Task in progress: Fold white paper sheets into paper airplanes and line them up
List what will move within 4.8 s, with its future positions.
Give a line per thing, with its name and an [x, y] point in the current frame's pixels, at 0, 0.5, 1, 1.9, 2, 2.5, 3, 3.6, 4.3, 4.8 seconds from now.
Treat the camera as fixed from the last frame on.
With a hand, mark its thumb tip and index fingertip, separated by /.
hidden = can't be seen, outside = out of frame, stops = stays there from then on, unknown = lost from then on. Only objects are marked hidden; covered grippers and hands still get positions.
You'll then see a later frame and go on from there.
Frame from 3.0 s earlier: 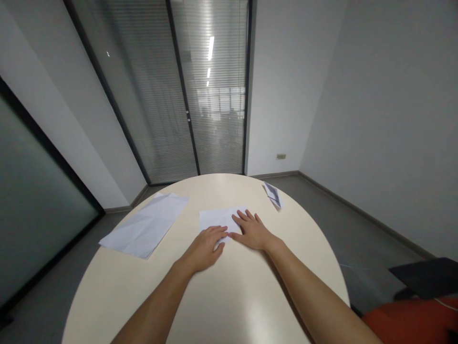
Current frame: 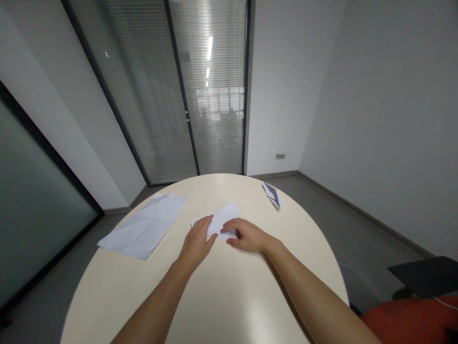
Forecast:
partly folded white paper sheet: [219, 223] [218, 223] [219, 222] [221, 222] [221, 222] [222, 225] [221, 226] [224, 230] [221, 238] [224, 240]
left hand: [214, 233]/[214, 217] [204, 231]/[212, 226] [215, 234]/[217, 230] [226, 245]/[232, 249] [227, 246]/[232, 248] [216, 233]/[218, 235] [217, 237]/[216, 224] [214, 237]/[224, 232] [217, 236]/[218, 226] [221, 245]/[225, 231]
right hand: [229, 242]/[221, 231] [228, 242]/[222, 231] [228, 239]/[223, 227] [230, 231]/[224, 229] [230, 232]/[222, 230] [231, 229]/[226, 225] [230, 232]/[224, 229] [230, 232]/[228, 225] [227, 236]/[223, 238] [230, 232]/[227, 220]

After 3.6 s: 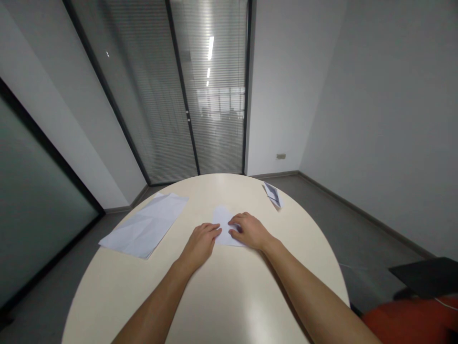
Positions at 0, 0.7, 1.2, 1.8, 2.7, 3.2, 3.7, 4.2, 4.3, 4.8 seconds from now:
partly folded white paper sheet: [224, 229] [222, 237] [224, 240] [220, 240] [222, 236] [224, 232] [223, 227] stops
left hand: [214, 236]/[224, 232] [218, 235]/[218, 225] [221, 244]/[225, 230] [215, 235]/[221, 229] [219, 232]/[222, 228] [226, 245]/[225, 228] [220, 238]/[226, 234] [219, 234]/[223, 232] [218, 234]/[222, 231] [214, 233]/[220, 230]
right hand: [231, 231]/[228, 225] [227, 235]/[224, 237] [230, 232]/[227, 219] [226, 239]/[227, 219] [224, 254]/[221, 225] [226, 246]/[224, 222] [225, 238]/[225, 224] [226, 235]/[222, 232] [226, 234]/[222, 234] [231, 228]/[226, 229]

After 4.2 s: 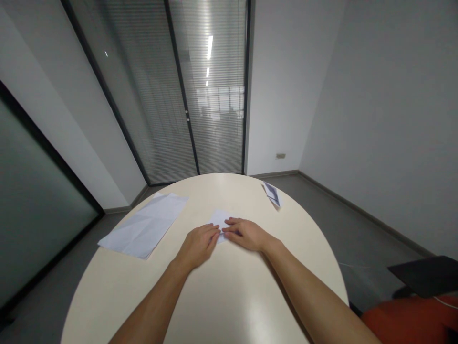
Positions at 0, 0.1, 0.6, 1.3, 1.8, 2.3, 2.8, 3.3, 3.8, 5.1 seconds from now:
left hand: [218, 234]/[223, 232] [218, 234]/[222, 230] [214, 232]/[220, 230] [210, 233]/[216, 220] [206, 233]/[215, 219] [215, 239]/[224, 234] [220, 239]/[225, 228] [220, 239]/[223, 228] [222, 240]/[223, 226] [217, 234]/[219, 225]
right hand: [226, 235]/[221, 232] [226, 234]/[222, 234] [230, 228]/[225, 229] [237, 223]/[229, 217] [242, 222]/[231, 215] [243, 222]/[232, 216] [230, 225]/[221, 219] [232, 227]/[232, 215] [228, 233]/[223, 223] [228, 233]/[221, 228]

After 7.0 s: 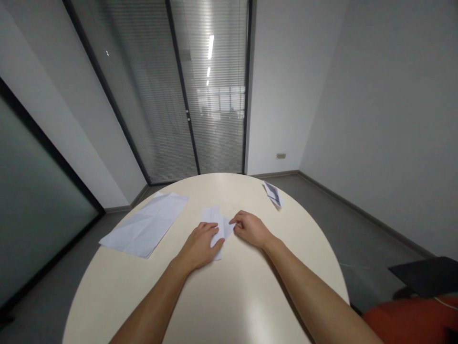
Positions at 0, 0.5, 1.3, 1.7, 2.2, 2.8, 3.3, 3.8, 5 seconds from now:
partly folded white paper sheet: [219, 231] [221, 225] [224, 221] [223, 221] [222, 222] [224, 231] [227, 231] [227, 237] [223, 231]
left hand: [222, 239]/[222, 234] [220, 241]/[224, 232] [215, 229]/[216, 232] [211, 225]/[212, 227] [205, 219]/[203, 217] [205, 226]/[205, 222] [217, 235]/[224, 228] [221, 242]/[231, 234] [217, 235]/[223, 226]
right hand: [238, 226]/[230, 224] [233, 235]/[227, 232] [230, 227]/[234, 230] [233, 221]/[234, 222] [235, 213]/[236, 211] [242, 218]/[236, 211] [245, 218]/[237, 210] [230, 229]/[221, 222] [228, 233]/[222, 221]

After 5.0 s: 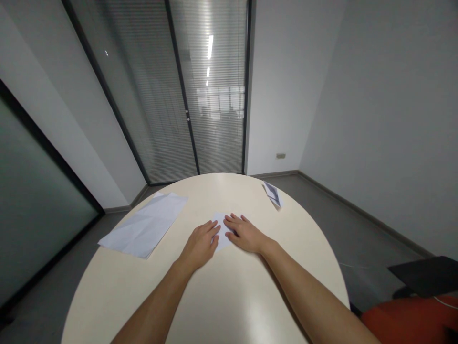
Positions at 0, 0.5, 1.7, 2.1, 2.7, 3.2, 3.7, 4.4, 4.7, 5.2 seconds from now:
left hand: [217, 236]/[222, 227] [217, 236]/[222, 227] [205, 230]/[208, 228] [204, 230]/[205, 229] [205, 230]/[206, 229] [207, 230]/[206, 229] [207, 230]/[207, 229] [206, 232]/[205, 230] [205, 231]/[201, 231] [205, 230]/[205, 230]
right hand: [228, 234]/[221, 222] [232, 230]/[230, 217] [237, 223]/[235, 217] [240, 220]/[239, 218] [241, 220]/[239, 216] [241, 221]/[238, 216] [242, 220]/[238, 217] [247, 218]/[242, 217] stops

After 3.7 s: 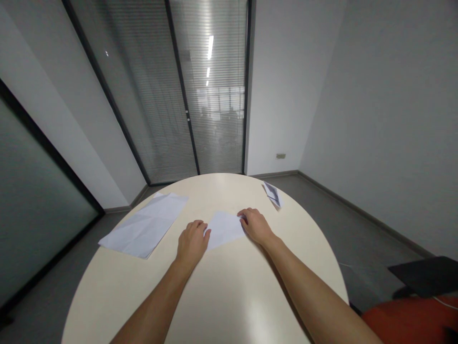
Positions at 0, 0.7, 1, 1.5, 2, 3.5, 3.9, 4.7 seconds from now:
left hand: [208, 230]/[208, 228] [207, 231]/[205, 229] [205, 230]/[202, 230] [206, 229]/[206, 230] [205, 229]/[206, 232] [220, 237]/[217, 227] [216, 234]/[216, 228] [215, 233]/[215, 229]
right hand: [243, 219]/[238, 216] [248, 218]/[243, 217] [248, 218]/[243, 217] [248, 218]/[244, 217] [245, 219]/[243, 224] [236, 224]/[235, 221] [229, 236]/[229, 222] [230, 234]/[225, 224]

